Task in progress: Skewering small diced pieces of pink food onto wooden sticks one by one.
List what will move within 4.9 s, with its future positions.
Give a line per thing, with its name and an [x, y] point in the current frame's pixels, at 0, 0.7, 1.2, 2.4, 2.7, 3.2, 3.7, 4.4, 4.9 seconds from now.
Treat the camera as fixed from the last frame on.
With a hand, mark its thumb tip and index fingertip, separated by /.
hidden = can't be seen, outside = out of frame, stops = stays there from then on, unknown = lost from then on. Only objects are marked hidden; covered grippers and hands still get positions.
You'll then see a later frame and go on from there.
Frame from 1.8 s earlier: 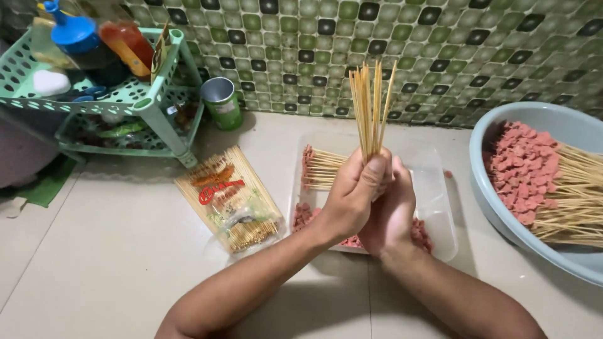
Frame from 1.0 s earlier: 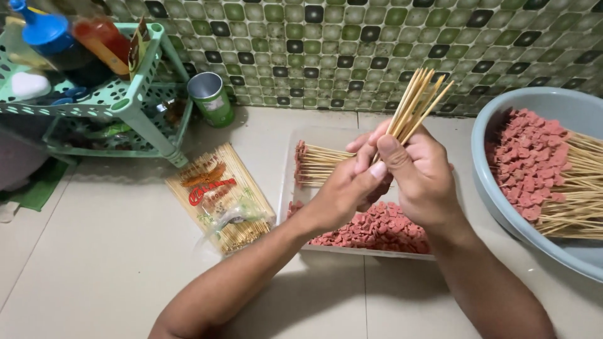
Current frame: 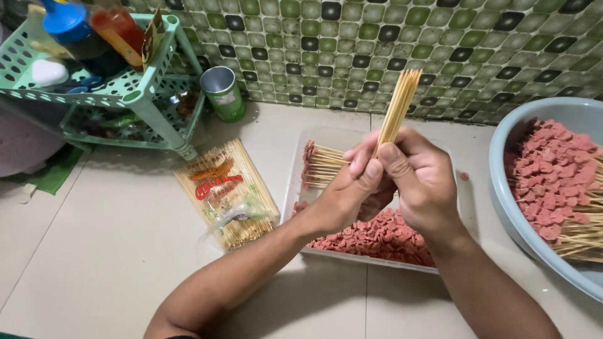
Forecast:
bundle of wooden skewers: [392, 122] [415, 141] [393, 134] [377, 161] [367, 182] [371, 208] [378, 203] [393, 204] [389, 207]
left hand: [382, 165]/[376, 187] [390, 180]/[376, 207] [382, 170]/[368, 197] [337, 220]/[347, 210] [319, 217]/[331, 221] [329, 228]/[334, 229] [322, 226]/[331, 228] [338, 189]/[339, 178] [335, 189]/[335, 179]
right hand: [381, 149]/[363, 153] [412, 144]/[436, 88] [385, 155]/[356, 144] [374, 182]/[359, 180] [369, 195]/[359, 198] [379, 221]/[370, 215] [385, 215]/[375, 208] [391, 218]/[386, 200] [391, 222]/[384, 208]

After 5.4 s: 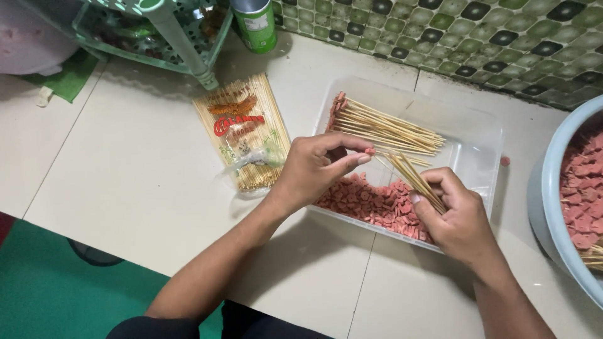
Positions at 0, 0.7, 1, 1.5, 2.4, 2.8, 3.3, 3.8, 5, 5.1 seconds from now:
bundle of wooden skewers: [419, 185] [421, 182] [418, 184] [422, 188] [390, 102] [380, 123] [377, 121] [384, 128] [390, 186] [391, 185]
left hand: [371, 161]/[374, 147] [368, 158]/[372, 150] [368, 164]/[372, 149] [367, 162]/[371, 152] [360, 199]/[355, 195] [362, 199]/[354, 199] [363, 198]/[352, 201] [362, 196]/[364, 194] [341, 186]/[354, 187] [342, 185]/[351, 188]
right hand: [417, 198]/[414, 184] [418, 196]/[419, 188] [417, 198]/[420, 192] [415, 198]/[418, 193] [401, 113]/[396, 108] [392, 140]/[383, 132] [401, 140]/[383, 128] [392, 150]/[389, 150] [400, 204]/[403, 205] [402, 205]/[404, 204]

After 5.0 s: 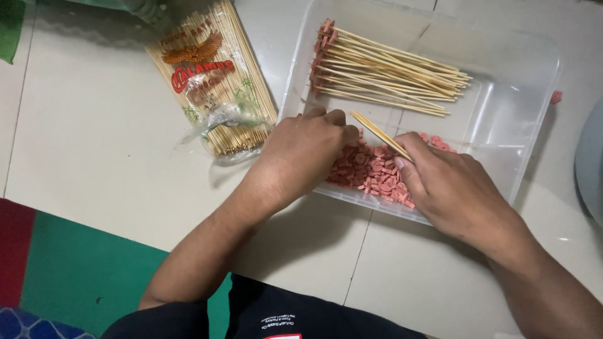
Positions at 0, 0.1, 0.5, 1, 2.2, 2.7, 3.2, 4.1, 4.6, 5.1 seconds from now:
bundle of wooden skewers: [388, 140] [388, 140] [397, 129] [447, 115] [451, 120] [448, 120] [450, 110] [383, 54] [374, 62] [375, 57]
small pink food slice: hidden hidden hidden [400, 101] [387, 67] [391, 78] [386, 69] hidden hidden hidden
left hand: [328, 144]/[344, 143] [328, 143]/[341, 145] [342, 149]/[350, 144] [391, 112]/[411, 100] [384, 82]/[400, 57] [385, 96]/[408, 62] [380, 62]/[384, 66] [393, 199]/[391, 190] [389, 196]/[382, 193] [391, 178]/[390, 165]
right hand: [398, 163]/[403, 164] [401, 164]/[405, 163] [408, 156]/[396, 142] [433, 139]/[439, 113] [436, 141]/[436, 134] [434, 142]/[435, 134] [438, 135]/[433, 130] [398, 72]/[384, 65] [390, 78]/[382, 75] [384, 74]/[394, 76]

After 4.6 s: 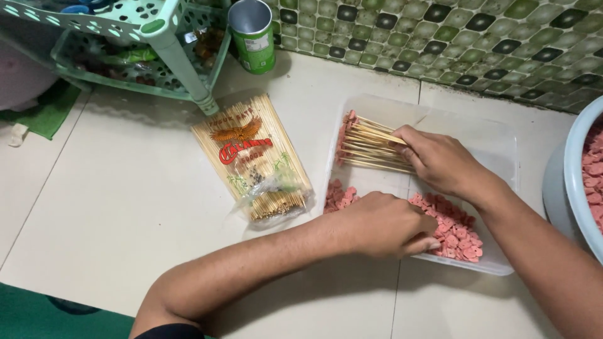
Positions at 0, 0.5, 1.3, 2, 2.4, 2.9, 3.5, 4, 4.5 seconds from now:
bundle of wooden skewers: [388, 137] [388, 134] [392, 131] [409, 186] [409, 186] [416, 179] [420, 175] [443, 161] [458, 163]
left hand: [428, 241]/[416, 241] [424, 226]/[415, 217] [423, 224]/[417, 215] [370, 198]/[381, 208] [372, 203]/[389, 214] [365, 199]/[385, 205] [374, 208]/[374, 213] [407, 198]/[422, 199] [416, 138]/[415, 130]
right hand: [403, 149]/[395, 147] [398, 146]/[404, 147] [410, 141]/[408, 141] [425, 208]/[418, 205] [423, 205]/[430, 210] [426, 198]/[425, 198] [427, 194]/[423, 189] [445, 183]/[434, 168] [452, 181]/[450, 170]

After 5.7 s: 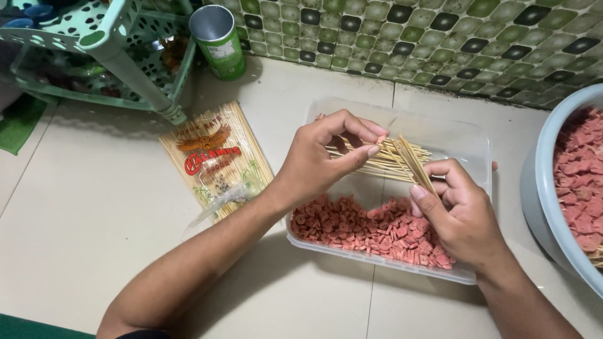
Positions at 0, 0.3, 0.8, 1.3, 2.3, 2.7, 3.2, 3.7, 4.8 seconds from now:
bundle of wooden skewers: [417, 169] [417, 168] [423, 164] [381, 137] [357, 132] [362, 128] [382, 148] [379, 188] [397, 178]
left hand: [374, 151]/[373, 142] [373, 151]/[373, 145] [381, 173]/[377, 175] [389, 242]/[380, 234] [385, 240]/[378, 237] [386, 238]/[377, 237] [374, 204]/[361, 192] [350, 202]/[356, 201] [334, 217]/[339, 227]
right hand: [414, 192]/[414, 181] [414, 191]/[414, 180] [419, 182]/[412, 181] [396, 157]/[388, 154] [373, 142]/[364, 138] [379, 136]/[370, 132] [390, 171]/[384, 179] [394, 212]/[400, 218] [402, 196]/[398, 196]

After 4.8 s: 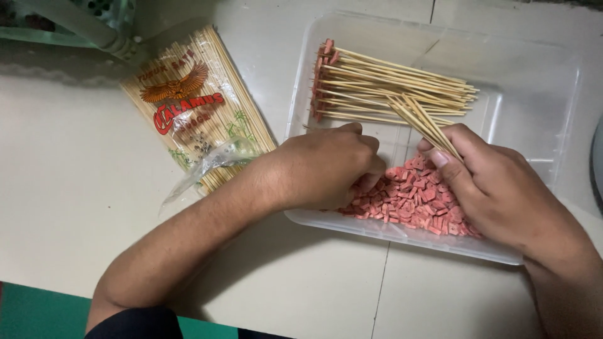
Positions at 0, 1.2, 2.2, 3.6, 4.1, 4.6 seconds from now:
bundle of wooden skewers: [429, 130] [490, 131] [489, 127] [428, 60] [398, 44] [397, 50]
left hand: [344, 182]/[350, 194] [409, 96]/[417, 74] [409, 97]/[430, 71] [409, 208]/[400, 201] [394, 209]/[400, 199] [394, 210]/[393, 201]
right hand: [434, 155]/[428, 153] [457, 150]/[464, 132] [459, 146]/[461, 142] [437, 92]/[447, 102] [411, 60]/[401, 62] [423, 64]/[413, 64]

